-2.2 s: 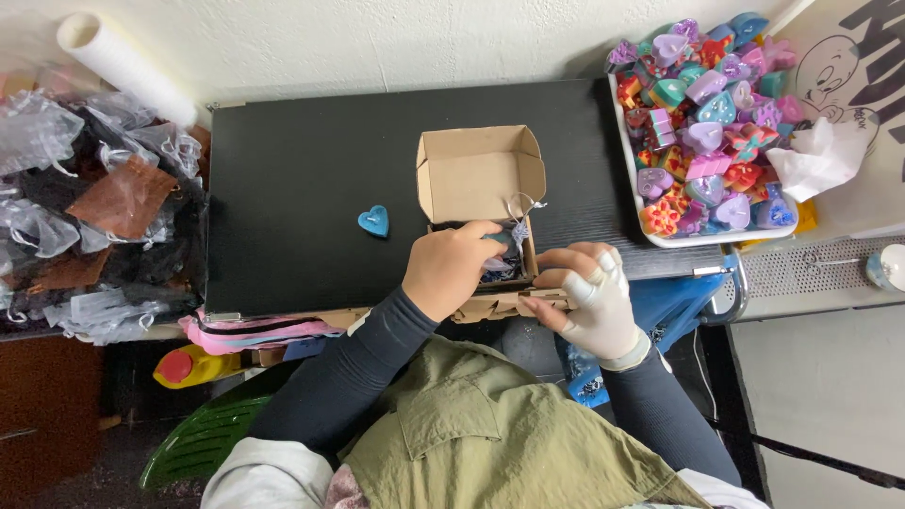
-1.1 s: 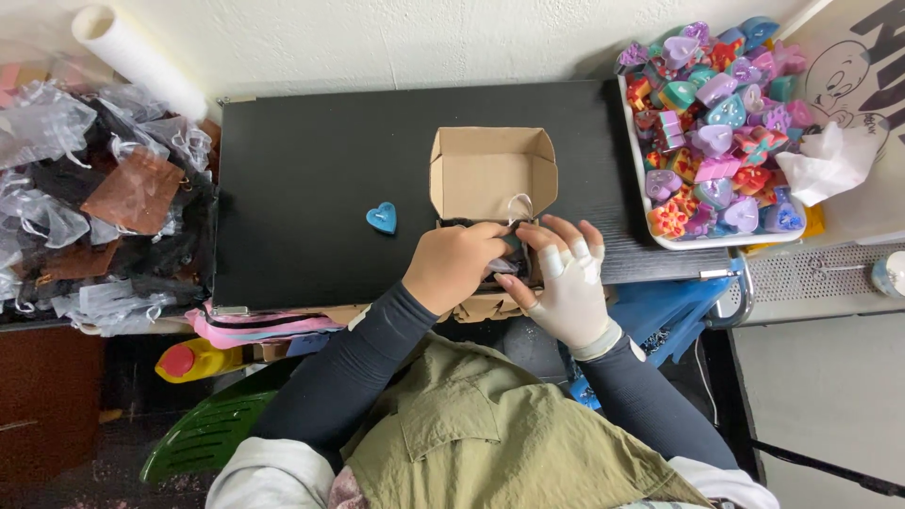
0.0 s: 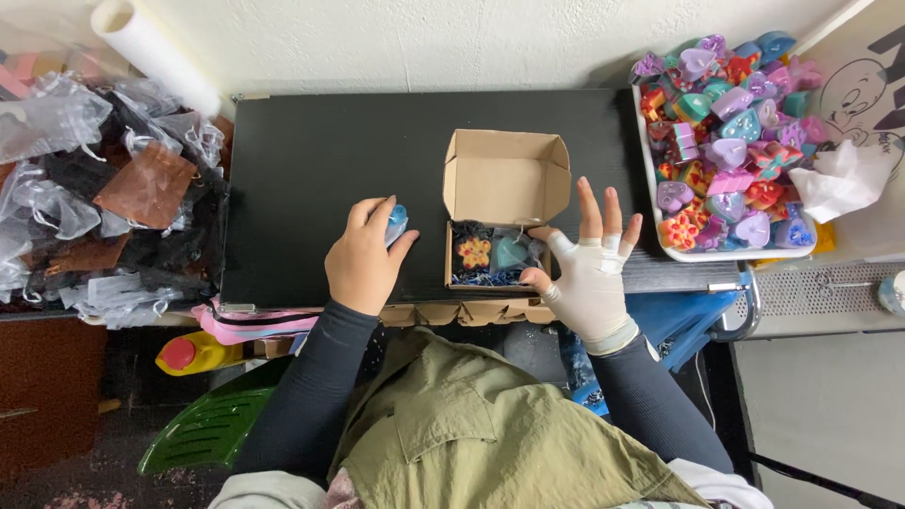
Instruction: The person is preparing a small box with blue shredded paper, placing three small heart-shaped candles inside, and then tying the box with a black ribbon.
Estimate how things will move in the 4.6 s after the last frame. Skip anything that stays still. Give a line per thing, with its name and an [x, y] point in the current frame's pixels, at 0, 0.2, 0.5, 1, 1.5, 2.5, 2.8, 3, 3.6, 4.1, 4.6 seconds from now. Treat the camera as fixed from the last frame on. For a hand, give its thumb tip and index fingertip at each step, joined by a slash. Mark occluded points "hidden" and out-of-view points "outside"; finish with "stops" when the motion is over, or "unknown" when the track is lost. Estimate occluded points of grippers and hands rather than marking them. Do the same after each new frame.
blue heart candle: [394, 222] [401, 223] [484, 325] [524, 322] [476, 335] [497, 347] [488, 380] [496, 376] [496, 336] [462, 322] [460, 334]
sheer grey drawstring pouch: [389, 233] [388, 233] [456, 327] [413, 277] [423, 275] [468, 297] [460, 327] [461, 333] [475, 332] [462, 320] [468, 336]
left hand: [415, 234]/[391, 200] [422, 239]/[395, 203] [489, 369]/[495, 294] [401, 251]/[445, 248] [423, 260]/[428, 261] [375, 254]/[387, 266] [481, 404]/[477, 277] [475, 374]/[481, 315] [483, 346]/[480, 305] [495, 351]/[468, 305] [459, 301]/[472, 315]
right hand: [514, 275]/[539, 238] [557, 255]/[569, 245] [524, 330]/[495, 267] [524, 352]/[516, 300] [476, 372]/[461, 317] [499, 371]/[487, 326] [514, 386]/[473, 364] [508, 392]/[479, 359] [499, 372]/[486, 304] [477, 363]/[486, 343] [499, 368]/[505, 344]

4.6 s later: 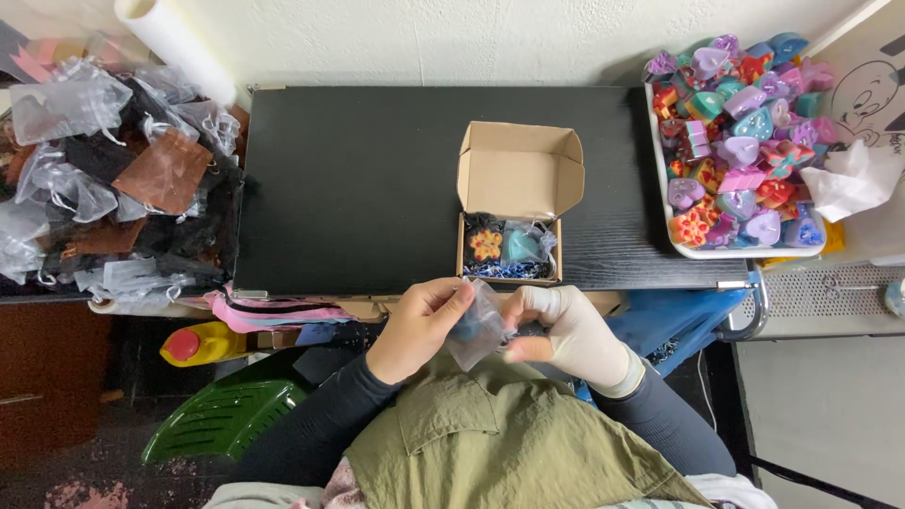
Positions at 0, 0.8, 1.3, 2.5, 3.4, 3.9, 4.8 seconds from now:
blue heart candle: [470, 324] [461, 319] [550, 256] [526, 265] stops
sheer grey drawstring pouch: [477, 327] [464, 314] [550, 249] [526, 258] [531, 259] [533, 261] [519, 255]
left hand: [468, 292]/[480, 306] [429, 253]/[449, 254] [486, 271]/[477, 268] [510, 282]/[500, 266] [517, 236]/[530, 232] [528, 243]/[527, 228] [503, 236]/[518, 227]
right hand: [508, 358]/[514, 335] [509, 362]/[504, 292] [566, 258]/[573, 238] [532, 259]/[534, 244] [539, 262]/[555, 251] [537, 260]/[557, 239] [513, 275]/[515, 257]

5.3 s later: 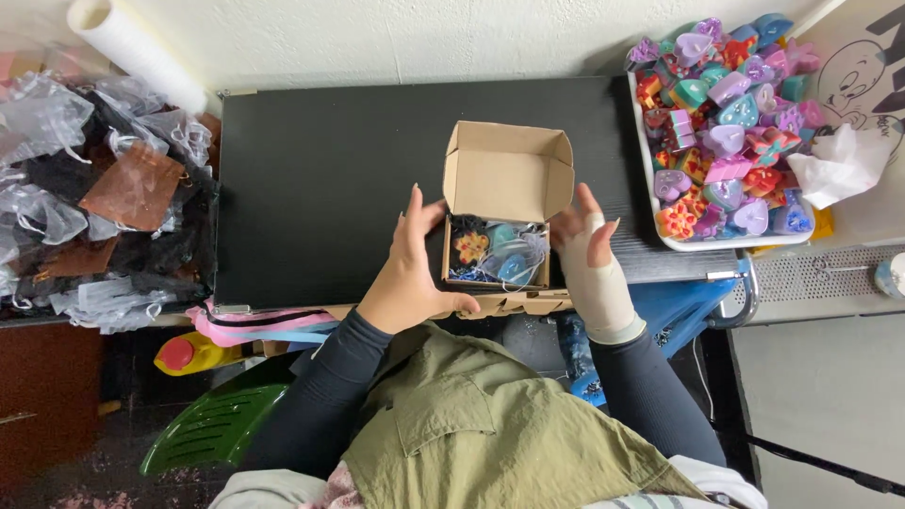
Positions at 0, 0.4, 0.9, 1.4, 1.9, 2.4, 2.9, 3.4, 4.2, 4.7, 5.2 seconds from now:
small cardboard box: [502, 209] [503, 243] [499, 273] [496, 298] [499, 314] [499, 297] [494, 308] [484, 319] [434, 251] [404, 203] [400, 201]
left hand: [480, 309]/[411, 188] [487, 302]/[408, 198] [471, 306]/[440, 223] [473, 308]/[457, 273] [491, 333]/[460, 291] [487, 326]/[412, 230] [470, 323]/[436, 243] [462, 324]/[444, 284] [440, 309]/[426, 280] [158, 348]/[137, 355] [153, 331]/[144, 331]
right hand: [617, 223]/[576, 183] [616, 252]/[561, 187] [554, 325]/[555, 237] [546, 316]/[547, 252] [575, 297]/[540, 281] [527, 326]/[578, 224] [530, 345]/[560, 249] [528, 346]/[534, 286] [452, 307]/[445, 261] [409, 253]/[415, 210] [414, 246]/[414, 208]

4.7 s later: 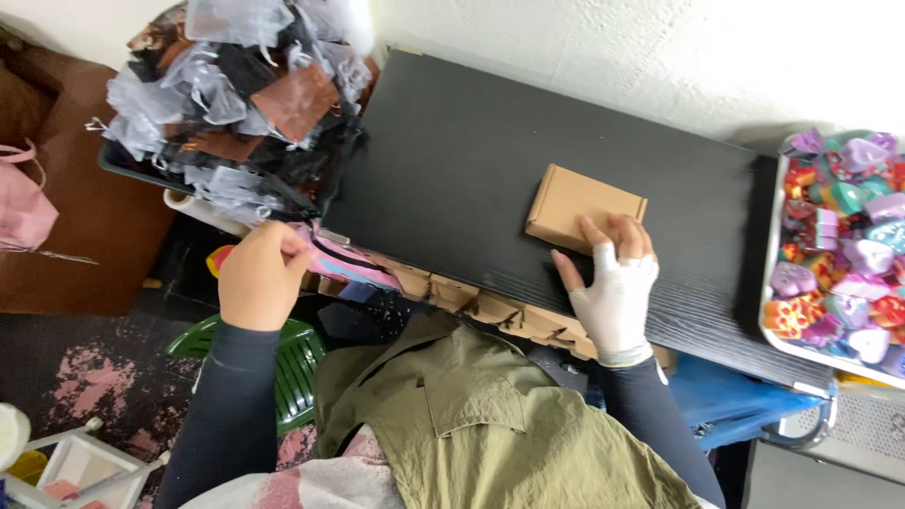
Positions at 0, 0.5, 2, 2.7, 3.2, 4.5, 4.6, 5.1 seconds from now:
small cardboard box: [585, 212] [580, 208] [610, 217] [610, 217] [609, 215] [518, 273] [516, 257] [539, 256]
black ribbon: [346, 254] [347, 257] [512, 334] [557, 334] [476, 291] [573, 291] [576, 289] [600, 290]
left hand: [313, 251]/[296, 250] [308, 235]/[299, 232] [528, 325]/[533, 302] [447, 274]/[434, 284] [475, 263]/[490, 271] [497, 232]/[514, 257] [498, 222]/[500, 250] [532, 240]/[466, 259]
right hand: [558, 258]/[586, 222] [563, 253]/[583, 220] [560, 348]/[552, 336] [735, 347]/[755, 325] [595, 261]/[653, 185] [657, 290]/[632, 306] [672, 297]/[654, 316] [713, 299]/[707, 320]

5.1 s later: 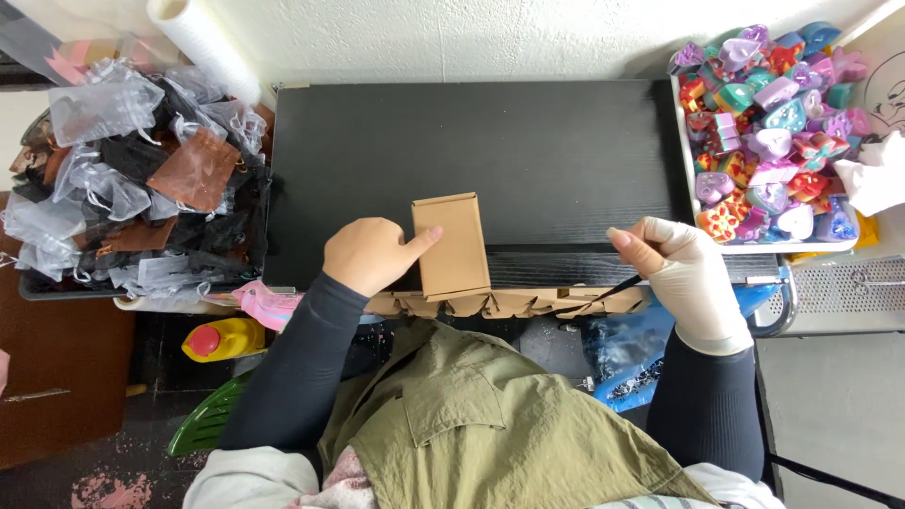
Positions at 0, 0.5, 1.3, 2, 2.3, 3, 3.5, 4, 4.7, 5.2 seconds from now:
small cardboard box: [451, 246] [448, 243] [443, 256] [444, 254] [444, 247] [450, 241] [461, 246] [492, 248] [498, 262] [500, 279]
black ribbon: [544, 249] [543, 243] [542, 235] [560, 242] [577, 260] [544, 223] [454, 266] [491, 251] [493, 265] [497, 281]
left hand: [440, 233]/[387, 272] [512, 244]/[518, 227] [471, 314]/[491, 209] [468, 313]/[495, 246] [476, 308]/[492, 239] [499, 262]/[503, 207] [488, 233]/[494, 192] [472, 241]/[462, 201] [459, 253]/[461, 214] [457, 266]/[457, 222]
right hand: [615, 236]/[619, 256] [479, 267]/[486, 254] [570, 210]/[557, 254] [635, 229]/[636, 221] [724, 259]/[714, 197] [404, 341]/[396, 306] [486, 221]/[487, 182] [532, 236]/[518, 211] [544, 276]/[559, 295] [549, 295]/[548, 318]

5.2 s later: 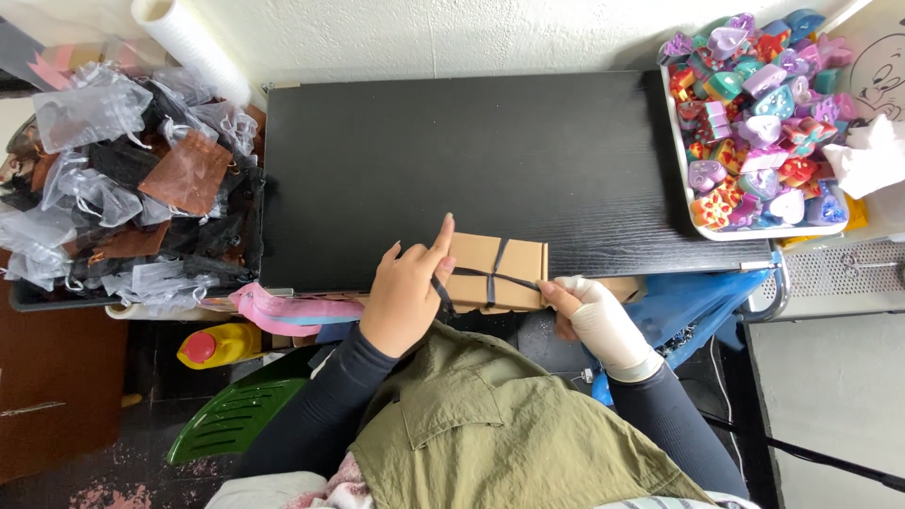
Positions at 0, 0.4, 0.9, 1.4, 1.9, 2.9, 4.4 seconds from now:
small cardboard box: [495, 271] [519, 283] [539, 210] [507, 245] [466, 333] [466, 258] [481, 249]
black ribbon: [492, 274] [533, 280] [511, 229] [526, 256] [479, 314] [466, 255] [522, 267]
left hand: [452, 260]/[451, 215] [427, 299]/[438, 300] [499, 318]/[511, 327] [447, 297]/[471, 262] [437, 353]/[440, 291] [449, 257]/[424, 214] [517, 261]/[510, 252]
right hand: [545, 286]/[545, 309] [584, 279]/[577, 310] [558, 264]/[561, 287] [571, 277]/[546, 282] [524, 327]/[531, 311] [516, 272]/[532, 286] [535, 228]/[520, 255]

